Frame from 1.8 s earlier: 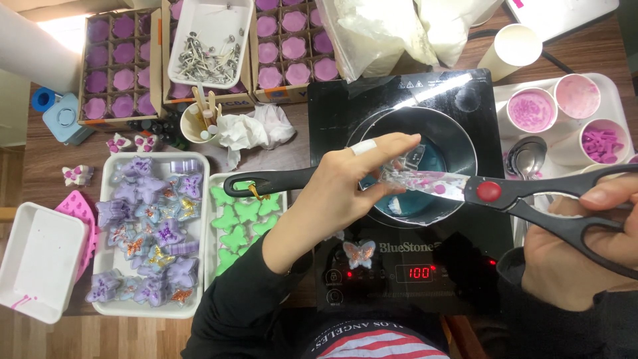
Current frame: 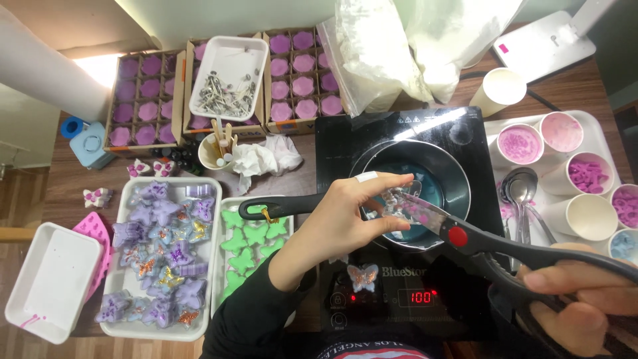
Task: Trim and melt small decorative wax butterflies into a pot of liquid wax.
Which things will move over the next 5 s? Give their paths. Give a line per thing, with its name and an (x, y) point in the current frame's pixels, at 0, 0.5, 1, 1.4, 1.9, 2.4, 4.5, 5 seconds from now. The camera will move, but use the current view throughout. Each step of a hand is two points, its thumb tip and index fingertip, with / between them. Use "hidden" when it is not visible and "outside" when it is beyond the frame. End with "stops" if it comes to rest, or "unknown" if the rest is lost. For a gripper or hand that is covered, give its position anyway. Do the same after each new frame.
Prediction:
black scissors with red pivot: hidden hidden hidden (462, 223) (466, 230) (440, 236) hidden (454, 203)
clear plastic butterfly mold: (401, 204) (399, 208) (390, 184) (395, 183) (388, 175) (407, 177) (390, 180) (411, 200)
left hand: (408, 227)/(416, 177) (399, 229)/(401, 188) (382, 185)/(386, 156) (393, 206)/(399, 174) (385, 173)/(397, 156) (404, 171)/(423, 158) (392, 195)/(402, 159) (399, 213)/(410, 184)

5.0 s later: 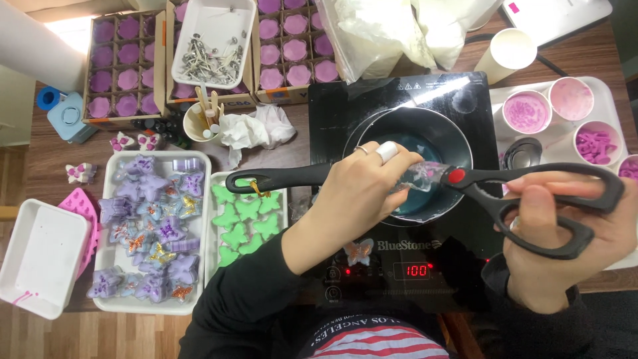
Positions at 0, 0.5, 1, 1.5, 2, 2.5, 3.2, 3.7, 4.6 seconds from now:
black scissors with red pivot: (462, 177) (466, 171) (478, 172) (484, 172) (530, 177) (487, 203) (475, 214) (475, 222) (478, 208)
clear plastic butterfly mold: (416, 176) (414, 176) (412, 174) (411, 174) (397, 163) (398, 170) (398, 172) (399, 169) (403, 170)
left hand: (403, 189)/(415, 158) (402, 186)/(413, 159) (400, 185)/(412, 157) (399, 186)/(411, 157) (406, 180)/(411, 142) (405, 180)/(413, 148) (402, 181)/(416, 147) (408, 183)/(410, 149) (418, 190)/(411, 149)
right hand: (536, 176)/(559, 180) (550, 176)/(558, 178) (568, 182)/(580, 183) (577, 195)/(585, 192) (619, 224)/(600, 224) (601, 226)/(585, 222) (581, 291)/(559, 267) (560, 312)/(563, 282) (578, 273)/(560, 261)

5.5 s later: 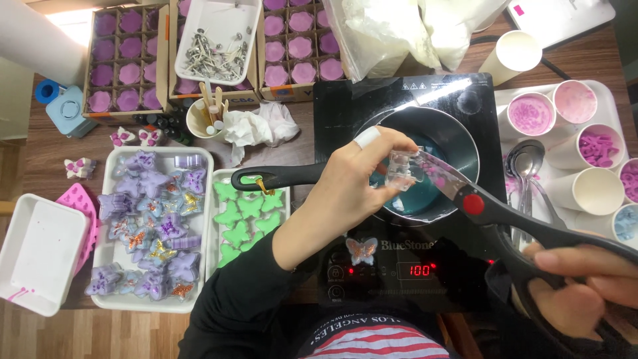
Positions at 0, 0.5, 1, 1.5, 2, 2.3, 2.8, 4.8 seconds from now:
black scissors with red pivot: (477, 205) (499, 189) (495, 178) (503, 182) (502, 172) (484, 169) (495, 155) (498, 200)
clear plastic butterfly mold: (402, 169) (401, 166) (404, 166) (404, 168) (413, 167) (417, 165) (416, 164) (390, 179)
left hand: (413, 185)/(412, 148) (399, 174)/(414, 145) (402, 178)/(418, 145) (401, 179)/(419, 147) (402, 177)/(414, 143) (401, 177)/(408, 135) (405, 179)/(397, 160) (401, 199)/(392, 153)
right hand: (581, 276)/(550, 268) (595, 182)/(572, 202) (619, 167)/(591, 195) (634, 178)/(601, 198) (618, 180)/(596, 194) (577, 175)/(587, 177) (577, 174)/(573, 176) outside/(615, 256)

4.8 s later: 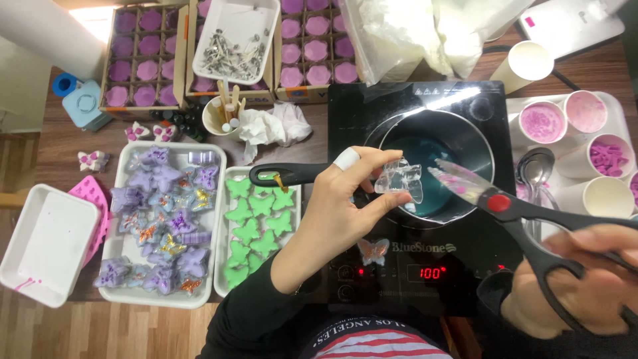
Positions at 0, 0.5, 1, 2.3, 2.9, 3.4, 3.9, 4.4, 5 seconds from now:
black scissors with red pivot: (502, 205) (467, 230) (450, 241) (375, 241) (389, 225) (398, 229) (374, 248) (363, 246) (359, 247)
clear plastic butterfly mold: (400, 182) (364, 213) (314, 239) (298, 245) hidden hidden hidden hidden hidden
clear plastic butterfly mold: hidden hidden (318, 207) (318, 207) (342, 206) (335, 214) (309, 240) (310, 243) (308, 238)
left hand: (410, 201)/(402, 156) (368, 233)/(352, 188) (317, 253)/(303, 225) (286, 236)/(279, 230) (344, 221)/(330, 192) (340, 228)/(325, 209) (315, 251)/(293, 233) (319, 265)/(292, 238) (289, 272)/(278, 253)

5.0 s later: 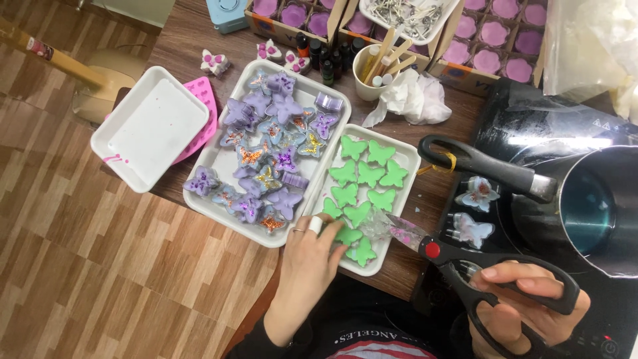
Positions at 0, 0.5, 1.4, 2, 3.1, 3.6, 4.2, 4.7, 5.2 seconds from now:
black scissors with red pivot: (437, 251) (437, 249) (438, 250) (440, 250) (516, 260) outside outside outside (572, 292)
green wax butterfly in mold: (361, 251) (361, 251) (361, 251) (368, 250) (463, 272) outside outside outside (574, 250)
left hand: (344, 247)/(341, 224) (371, 264)/(359, 238) (369, 261)/(353, 232) (368, 260)/(361, 227) (419, 267)/(414, 217) (615, 206)/outside (634, 160)/outside (623, 217)/outside (473, 260)/(464, 223)
right hand: (512, 303)/(540, 270) (500, 309)/(521, 271) (503, 301)/(539, 270) (507, 303)/(544, 275) outside outside outside outside outside

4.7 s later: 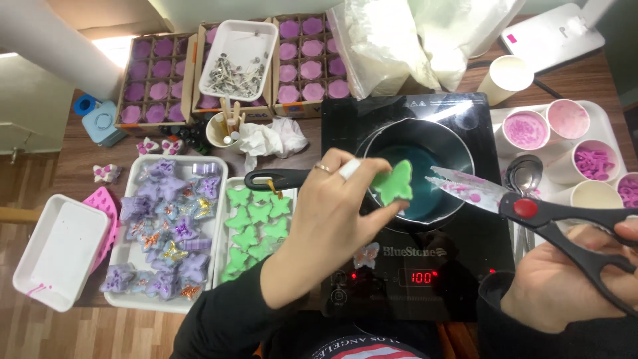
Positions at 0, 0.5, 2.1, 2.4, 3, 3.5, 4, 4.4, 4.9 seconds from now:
black scissors with red pivot: (529, 210) (437, 265) (404, 257) (440, 257) (464, 263) (495, 245) (495, 243) (498, 241) (492, 237)
green wax butterfly in mold: (394, 183) (324, 255) hidden hidden hidden hidden hidden hidden hidden
pale blue wax butterfly in mold: (353, 235) (353, 235) (353, 235) (353, 235) (347, 249) (400, 205) (411, 201) (411, 201) (412, 206)
left hand: (400, 205)/(385, 171) (333, 274)/(316, 246) (325, 285)/(305, 261) (341, 264)/(325, 226) (345, 271)/(336, 235) (397, 229)/(399, 190) (405, 222)/(411, 185) (402, 223)/(413, 185) (404, 223)/(416, 190)
right hand: outside/(598, 249) (528, 288)/(563, 277) (465, 271)/(487, 272) (524, 275)/(531, 271) (564, 283)/(555, 283) (571, 284)/(568, 277) (614, 308)/(636, 265) (613, 320)/(635, 266) (591, 308)/(617, 257)

